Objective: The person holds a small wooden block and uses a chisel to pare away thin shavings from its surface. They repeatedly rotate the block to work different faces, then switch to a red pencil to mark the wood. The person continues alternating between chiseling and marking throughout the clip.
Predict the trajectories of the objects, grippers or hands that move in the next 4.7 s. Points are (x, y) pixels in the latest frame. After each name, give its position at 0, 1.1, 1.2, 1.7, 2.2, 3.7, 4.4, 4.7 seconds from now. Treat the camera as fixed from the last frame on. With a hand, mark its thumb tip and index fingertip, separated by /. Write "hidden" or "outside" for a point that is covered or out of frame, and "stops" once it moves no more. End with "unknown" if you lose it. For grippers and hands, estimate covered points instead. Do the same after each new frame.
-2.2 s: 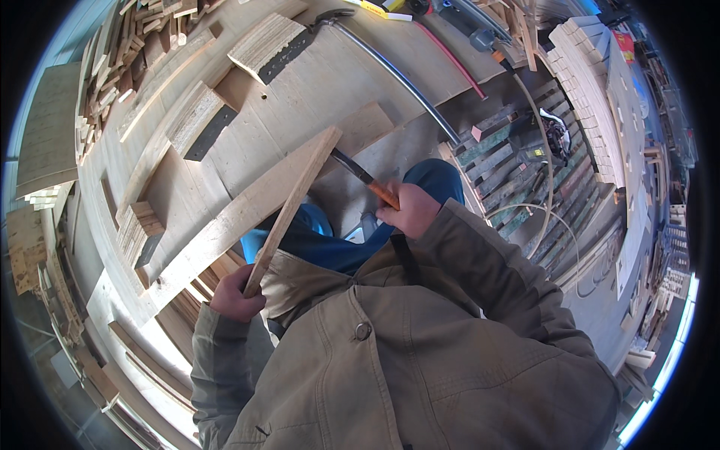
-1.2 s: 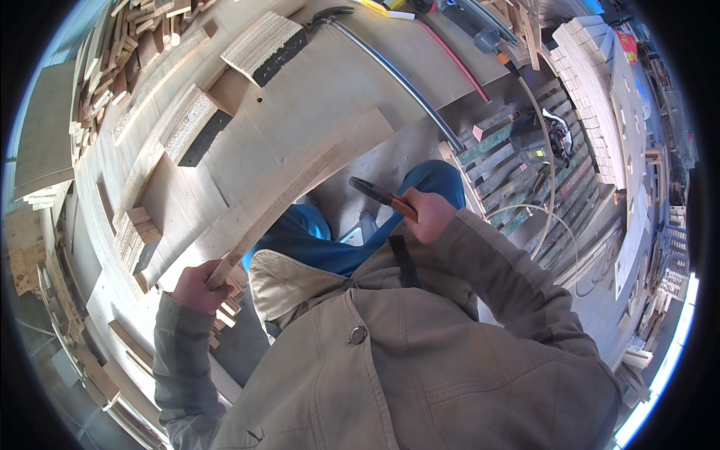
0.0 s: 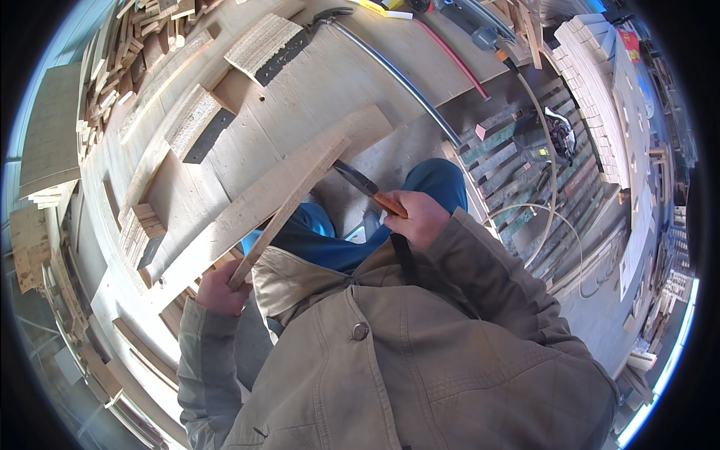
short wooden plank: (288, 208) (291, 206) (290, 206) (290, 208) (292, 207) (296, 204) (301, 209) (304, 204)
orange-handled pincers: (371, 190) (375, 187) (375, 182) (375, 184) (375, 189) (375, 185) (374, 188) (357, 196)
left hand: (246, 287)/(246, 266) (246, 288)/(247, 266) (246, 287)/(247, 267) (250, 288)/(250, 269) (252, 288)/(251, 269) (255, 286)/(254, 264) (261, 292)/(263, 270) (292, 293)/(289, 274)
right hand: (384, 220)/(385, 211) (394, 211)/(394, 197) (400, 205)/(397, 186) (399, 203)/(395, 178) (394, 212)/(389, 189) (382, 216)/(392, 204) (380, 215)/(389, 204) (362, 219)/(369, 211)

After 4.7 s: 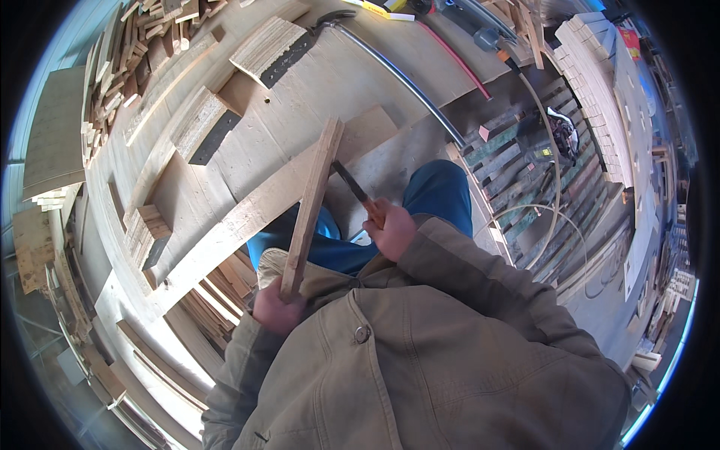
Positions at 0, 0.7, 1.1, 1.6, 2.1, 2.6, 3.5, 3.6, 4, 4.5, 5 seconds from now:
short wooden plank: (309, 206) (312, 195) (310, 200) (310, 202) (311, 201) (260, 203) (152, 201) (151, 197) (188, 159) (220, 124) (300, 225)
orange-handled pincers: (362, 197) (366, 195) (376, 193) (367, 197) (378, 195) (397, 188) (407, 185) (408, 187) (409, 187) (407, 188) (374, 214)
left hand: (298, 294)/(294, 275) (301, 284)/(298, 268) (297, 288)/(289, 268) (300, 291)/(289, 271) (295, 293)/(285, 268) (209, 281)/(196, 257) (104, 201)/(61, 180) (102, 193)/(60, 177) (262, 144)/(222, 114) (236, 194)/(239, 164) (292, 277)/(285, 259)
right hand: (367, 221)/(374, 212) (369, 227)/(374, 216) (383, 225)/(383, 214) (381, 224)/(377, 206) (382, 225)/(383, 209) (397, 220)/(395, 213) (407, 216)/(405, 214) (407, 216)/(405, 213) (407, 217)/(405, 210) (405, 220)/(403, 214) (390, 243)/(386, 224)

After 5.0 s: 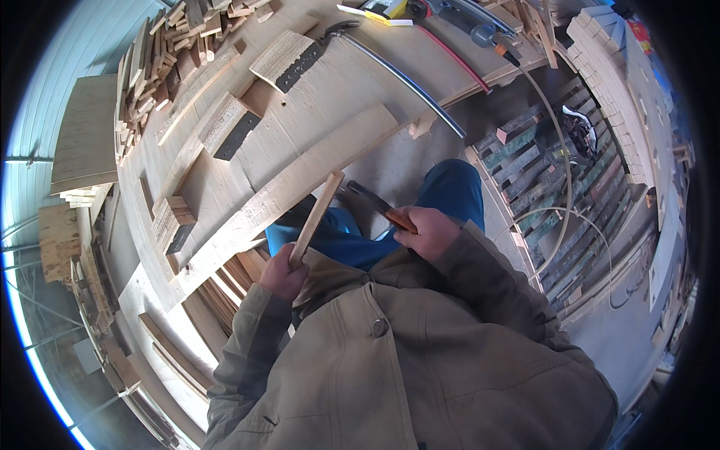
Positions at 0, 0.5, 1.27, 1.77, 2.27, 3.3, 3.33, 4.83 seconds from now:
short wooden plank: (315, 218) (316, 221) (324, 222) (331, 211) (335, 196) (327, 213) (327, 213) (322, 196)
orange-handled pincers: (382, 207) (380, 213) (387, 213) (401, 200) (381, 191) (397, 199) (397, 199) (380, 186)
left hand: (305, 266)/(300, 250) (303, 264)/(295, 253) (308, 268)/(300, 253) (308, 265)/(301, 245) (334, 254)/(330, 240) (308, 264)/(307, 249) (309, 264)/(307, 250) (320, 252)/(316, 236)
right hand: (398, 235)/(395, 218) (396, 241)/(396, 224) (397, 239)/(403, 229) (414, 223)/(413, 206) (380, 226)/(385, 217) (422, 227)/(417, 210) (422, 227)/(417, 209) (395, 217)/(392, 201)

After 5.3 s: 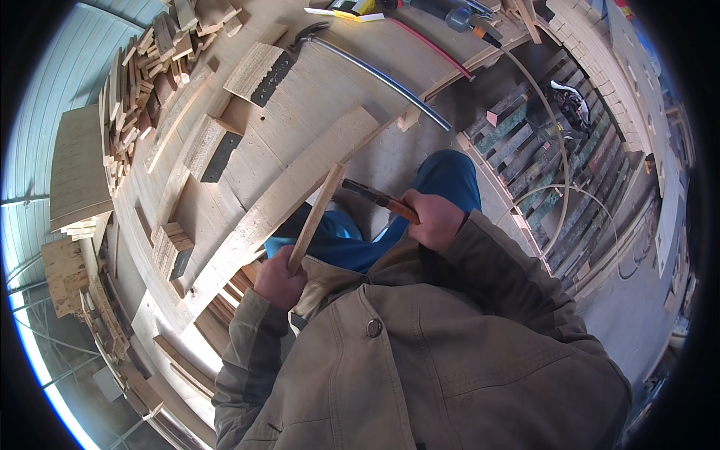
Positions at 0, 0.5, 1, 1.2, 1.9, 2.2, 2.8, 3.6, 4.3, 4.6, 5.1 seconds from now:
short wooden plank: (314, 219) (318, 218) (320, 203) (319, 204) (257, 213) (263, 211) (275, 211) (311, 221) (290, 231) (275, 233) (272, 235)
orange-handled pincers: (382, 200) (383, 199) (368, 190) (368, 189) (360, 190) (375, 185) (384, 200) (386, 199) (394, 195) stops
left hand: (302, 269)/(299, 256) (306, 270)/(303, 255) (326, 259)/(321, 243) (328, 264)/(324, 246) (286, 245)/(289, 225) (292, 249)/(293, 229) (300, 254)/(297, 235) (314, 275)/(314, 260) (306, 278)/(310, 257) (294, 288)/(305, 262) (291, 291)/(304, 263)
right hand: (412, 225)/(406, 210) (410, 224)/(404, 207) (381, 225)/(378, 211) (383, 223)/(379, 209) (371, 223)/(368, 208) (385, 221)/(378, 203) (414, 218)/(401, 193) (414, 213)/(402, 188) (419, 216)/(408, 188) stops

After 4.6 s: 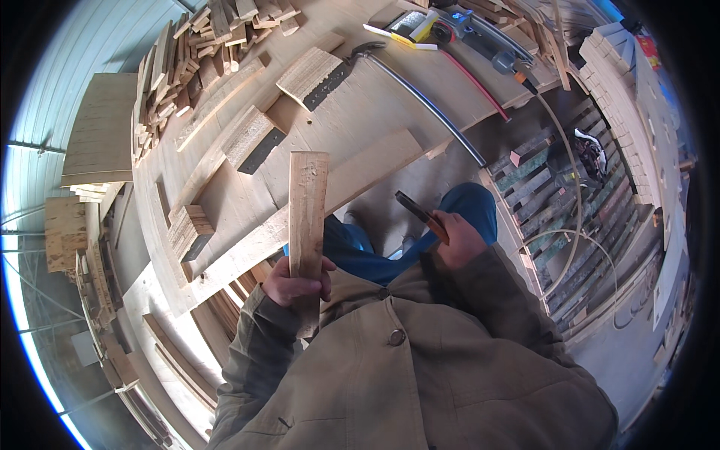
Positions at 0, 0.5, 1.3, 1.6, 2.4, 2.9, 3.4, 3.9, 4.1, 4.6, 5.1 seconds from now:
short wooden plank: (306, 234) (302, 235) (332, 228) (337, 234) (345, 235) (352, 237) (330, 240) (318, 241) (313, 237) (234, 219) (230, 220)
orange-handled pincers: (425, 217) (425, 218) (419, 219) (412, 213) (407, 218) (413, 222) (419, 224) (419, 224) (420, 223) (424, 221) (426, 221)
left hand: (316, 290)/(330, 266) (312, 292)/(328, 268) (329, 280)/(330, 265) (327, 282)/(321, 269) (324, 281)/(321, 269) (332, 286)/(330, 271) (328, 283)/(337, 269) (318, 278)/(329, 264) (313, 273)/(323, 259) (244, 230)/(243, 204) (232, 225)/(223, 196)
right hand: (444, 241)/(436, 215) (444, 243)/(437, 216) (441, 243)/(434, 219) (437, 233)/(432, 219) (437, 237)/(434, 227) (438, 240)/(435, 236) (439, 244)/(439, 240) stops

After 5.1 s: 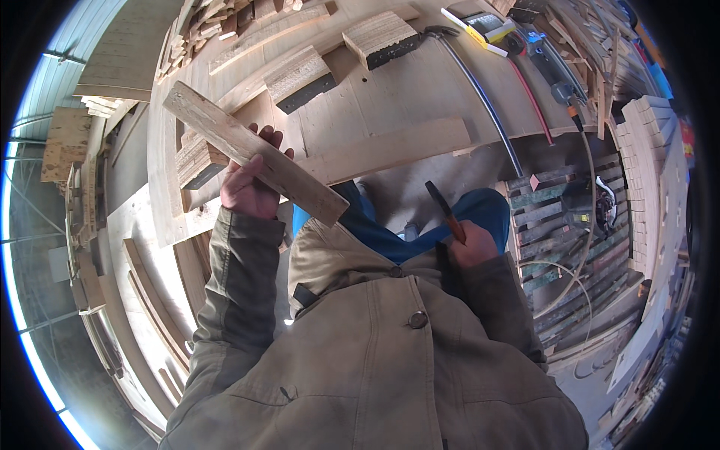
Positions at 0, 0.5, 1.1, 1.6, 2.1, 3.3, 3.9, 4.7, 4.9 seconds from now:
short wooden plank: (255, 154) (257, 159) (265, 163) (269, 166) (269, 167) (263, 145) (286, 78) (328, 66) (315, 64)
orange-handled pincers: (447, 213) (446, 212) (447, 213) (446, 214) (446, 214) (448, 215) (441, 192) (413, 193) (421, 184)
left hand: (257, 159)/(254, 127) (251, 160)/(247, 127) (254, 161)/(253, 132) (254, 162)/(257, 139) (257, 161)/(259, 140) (265, 141)/(263, 121) (348, 126)/(338, 90) (371, 130)/(370, 96) (366, 124)/(363, 90)
right hand: (455, 238)/(457, 233) (455, 240)/(456, 235) (456, 239)/(456, 235) (455, 240)/(456, 236) (455, 242)/(456, 237) (456, 241)/(456, 236) (445, 240)/(447, 205) (427, 228)/(425, 203) (432, 227)/(431, 200)

